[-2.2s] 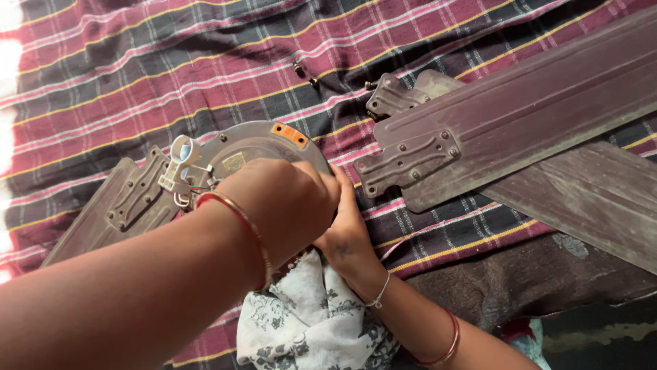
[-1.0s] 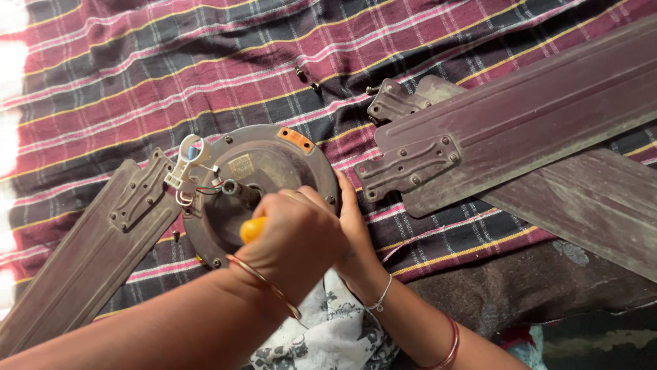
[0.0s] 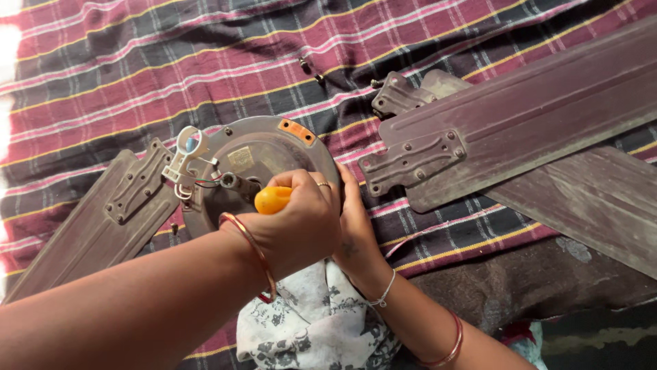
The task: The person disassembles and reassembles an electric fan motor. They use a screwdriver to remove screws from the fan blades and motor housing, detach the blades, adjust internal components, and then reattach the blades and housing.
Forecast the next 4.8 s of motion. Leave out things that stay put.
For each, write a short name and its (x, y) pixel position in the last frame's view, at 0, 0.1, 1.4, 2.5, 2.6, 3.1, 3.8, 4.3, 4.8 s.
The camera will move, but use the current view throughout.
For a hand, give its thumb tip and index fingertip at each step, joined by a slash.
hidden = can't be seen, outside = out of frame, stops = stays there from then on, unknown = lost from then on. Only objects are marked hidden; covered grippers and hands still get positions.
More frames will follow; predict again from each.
yellow-handled screwdriver with black collar: (274, 199) (277, 200) (214, 190) (317, 190) (324, 189) hidden hidden hidden hidden
left hand: (302, 214)/(296, 193) (304, 213)/(298, 192) (290, 219)/(282, 217) (280, 217)/(296, 209) (288, 217)/(297, 210) (299, 220)/(306, 211) (292, 217)/(300, 208) (282, 222)/(286, 212) (279, 227)/(283, 215)
right hand: (313, 206)/(334, 160) (320, 203)/(335, 162) (293, 219)/(330, 160) (292, 215)/(332, 158) (294, 215)/(333, 156) (296, 219)/(333, 160) (293, 222)/(330, 156) (293, 219)/(331, 158) (299, 213)/(331, 159)

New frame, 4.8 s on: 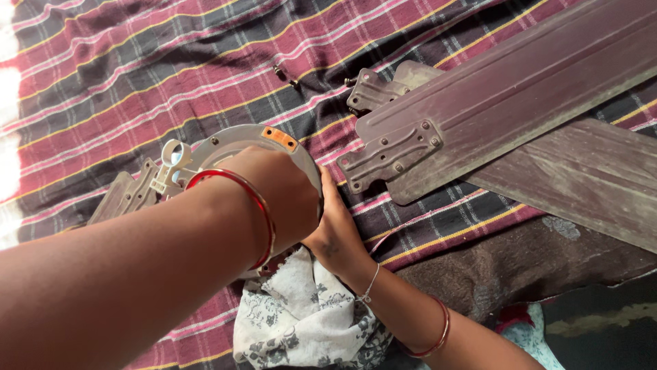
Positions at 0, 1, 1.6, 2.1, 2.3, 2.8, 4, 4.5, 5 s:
round maroon fan motor housing: (250, 197) (250, 199) (248, 211) (258, 208) (259, 205) (257, 204) (235, 126) (224, 198) (238, 234)
yellow-handled screwdriver with black collar: hidden hidden (124, 201) (134, 219) (142, 220) (139, 226) (153, 194) (121, 237) (135, 249)
left hand: (259, 240)/(265, 227) (265, 218)/(261, 209) (161, 197)/(156, 200) (174, 208)/(182, 216) (179, 209)/(189, 219) (180, 211)/(191, 212) (216, 176)/(207, 163) (185, 210)/(177, 203) (192, 228)/(170, 221)
right hand: (285, 222)/(315, 165) (276, 225)/(317, 158) (296, 204)/(300, 167) (303, 193)/(302, 166) (308, 176)/(306, 166) (286, 159)/(284, 154) (224, 87)/(239, 40) (217, 238)/(182, 192) (234, 305)/(219, 267)

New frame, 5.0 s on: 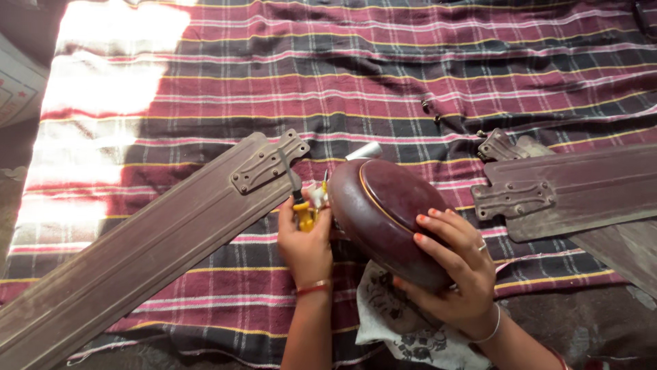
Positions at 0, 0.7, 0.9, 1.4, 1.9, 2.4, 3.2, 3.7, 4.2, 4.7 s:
round maroon fan motor housing: (396, 221) (402, 223) (417, 205) (427, 194) (423, 197) (421, 197) (422, 203) (417, 199) (421, 201) (408, 206)
yellow-handled screwdriver with black collar: (300, 201) (330, 187) (338, 184) (350, 184) (321, 184) (321, 196) stops
white floral cloth: (413, 324) (413, 324) (413, 324) (413, 324) (413, 324) (448, 319) (430, 155) (443, 186) (416, 179) (416, 186)
left hand: (324, 204)/(301, 192) (355, 202)/(332, 171) (359, 204)/(330, 156) (363, 208)/(348, 164) (322, 206)/(295, 183) (413, 307)/(412, 291) (464, 183)/(457, 147) (463, 216)/(460, 173) (414, 158)/(410, 126) (418, 163)/(412, 140)
right hand: (396, 276)/(421, 236) (475, 196)/(441, 188) (497, 184)/(498, 164) (495, 174)/(501, 153) (481, 183)/(494, 160) (476, 184)/(489, 163) (465, 193)/(484, 167) (461, 189)/(482, 163) (454, 193)/(475, 164) (431, 193)/(452, 159)

